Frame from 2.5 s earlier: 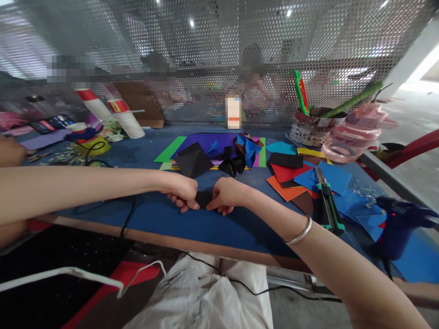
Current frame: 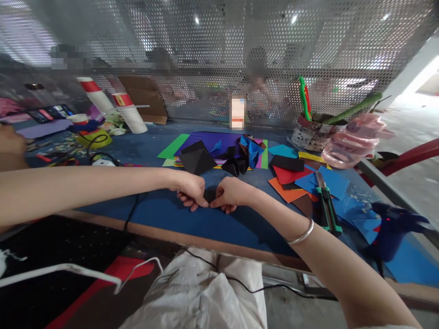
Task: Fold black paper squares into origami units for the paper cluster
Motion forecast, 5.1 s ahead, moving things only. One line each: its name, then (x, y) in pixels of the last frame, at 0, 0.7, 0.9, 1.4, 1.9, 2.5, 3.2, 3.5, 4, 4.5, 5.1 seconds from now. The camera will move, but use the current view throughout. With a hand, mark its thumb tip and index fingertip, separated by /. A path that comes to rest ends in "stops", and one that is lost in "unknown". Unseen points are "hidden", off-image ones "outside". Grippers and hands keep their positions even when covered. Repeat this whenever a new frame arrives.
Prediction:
black paper square: (209, 196) (202, 197) (207, 197) (215, 168) (214, 169) (212, 168) (206, 170) (204, 167) (204, 165) (206, 162) (209, 157)
left hand: (213, 213)/(190, 211) (199, 192)/(193, 189) (200, 201)/(199, 190) (207, 170)/(201, 168) (208, 177)/(211, 177) (208, 179)/(204, 183) (202, 180)/(197, 184) (201, 177)/(194, 182) (200, 173)/(193, 178) (204, 171)/(195, 176) (204, 165)/(199, 171)
right hand: (209, 209)/(219, 207) (209, 209)/(219, 207) (210, 210)/(218, 207) (212, 175)/(221, 164) (208, 174)/(216, 173) (204, 179)/(211, 176) (203, 181)/(212, 180) (206, 178)/(221, 182) (215, 176)/(224, 178) (217, 173)/(225, 177) (223, 169)/(229, 173)

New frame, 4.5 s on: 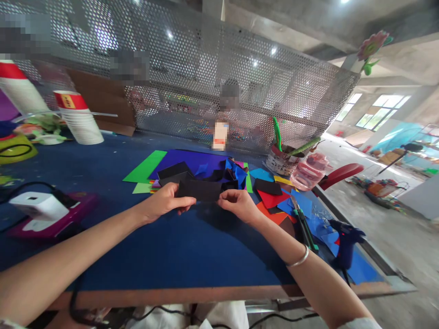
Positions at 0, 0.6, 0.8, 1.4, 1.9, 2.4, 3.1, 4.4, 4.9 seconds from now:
black paper square: (200, 190) (204, 185) (205, 185) (212, 198) (208, 204) (213, 198) (202, 219) (204, 202) (203, 198)
left hand: (199, 202)/(186, 208) (201, 195)/(190, 200) (201, 193)/(192, 199) (206, 207)/(196, 213) (203, 219)/(195, 222) (196, 210)/(187, 213) (206, 210)/(200, 219) unknown
right hand: (214, 203)/(219, 205) (218, 198)/(222, 201) (217, 198)/(223, 201) (205, 210)/(206, 201) (203, 217)/(207, 215) (208, 210)/(210, 205) (197, 231)/(214, 220) (210, 208)/(207, 202) (212, 203)/(216, 183)

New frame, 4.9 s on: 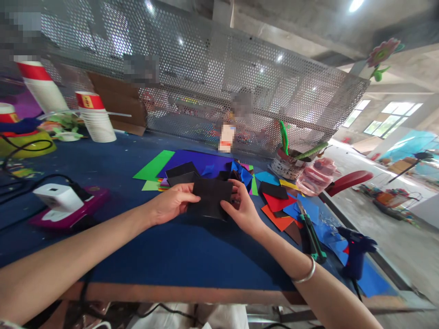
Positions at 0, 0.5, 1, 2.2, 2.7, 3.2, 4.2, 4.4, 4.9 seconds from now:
black paper square: (210, 197) (208, 193) (215, 196) (215, 201) (215, 203) (208, 220) (206, 229) (215, 225) (209, 226)
left hand: (204, 201)/(207, 195) (202, 199)/(205, 188) (211, 209)/(215, 198) (215, 202)/(215, 202) (215, 205)/(214, 204) (211, 215)/(203, 220) (199, 221)/(193, 223) (201, 225)/(205, 233) (195, 240)/(205, 241)
right hand: (219, 203)/(223, 183) (213, 213)/(214, 198) (220, 197)/(232, 202) (219, 196)/(224, 206) (217, 199)/(220, 204) (207, 212)/(217, 219) (209, 224)/(211, 223) (208, 224)/(211, 222) (211, 225)/(215, 215)

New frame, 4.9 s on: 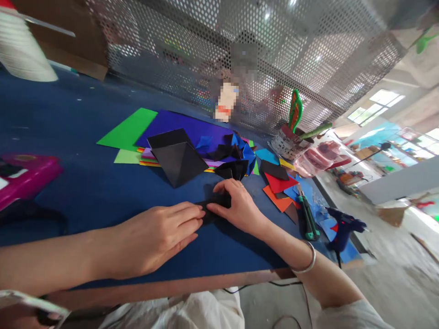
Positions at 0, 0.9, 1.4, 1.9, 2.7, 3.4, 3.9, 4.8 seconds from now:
left hand: (197, 230)/(206, 226) (189, 240)/(203, 241) (188, 241)/(205, 240) (186, 242)/(203, 243) (188, 241)/(205, 242) (186, 237)/(206, 234) (186, 235)/(206, 229) (211, 232)/(181, 233)
right hand: (209, 205)/(213, 195) (209, 224)/(215, 222) (218, 223)/(222, 222) (230, 219)/(236, 219) (210, 226)/(215, 224) (230, 217)/(238, 217) (206, 210)/(214, 212) (201, 221)/(215, 219)

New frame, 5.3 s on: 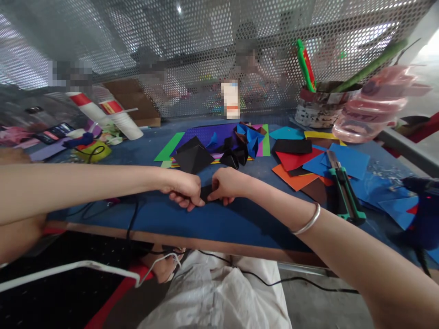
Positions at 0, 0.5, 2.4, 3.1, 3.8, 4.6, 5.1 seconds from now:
left hand: (210, 212)/(186, 210) (198, 213)/(176, 213) (206, 213)/(180, 213) (186, 206)/(163, 208) (193, 178)/(192, 181) (189, 196)/(200, 198) (177, 203)/(193, 208)
right hand: (207, 202)/(215, 199) (206, 201)/(215, 199) (206, 201)/(213, 199) (208, 201)/(214, 200) (204, 202)/(196, 191) (207, 200)/(210, 212) (213, 211)/(206, 209)

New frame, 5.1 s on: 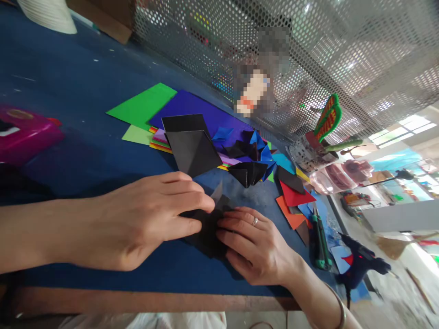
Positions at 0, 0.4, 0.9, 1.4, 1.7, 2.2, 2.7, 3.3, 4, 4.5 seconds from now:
black paper square: (211, 225) (211, 217) (209, 211) (216, 207) (210, 214) (212, 218) (210, 222) (210, 221) stops
left hand: (169, 224)/(197, 238) (171, 229)/(208, 250) unknown
right hand: (228, 248)/(214, 241) (226, 242)/(214, 242) (212, 225)/(221, 233) (213, 225)/(220, 232) (213, 225)/(221, 232) (215, 226)/(219, 234) (215, 226)/(220, 233) (215, 224)/(220, 233) (214, 220)/(219, 230) (210, 245)/(214, 244)

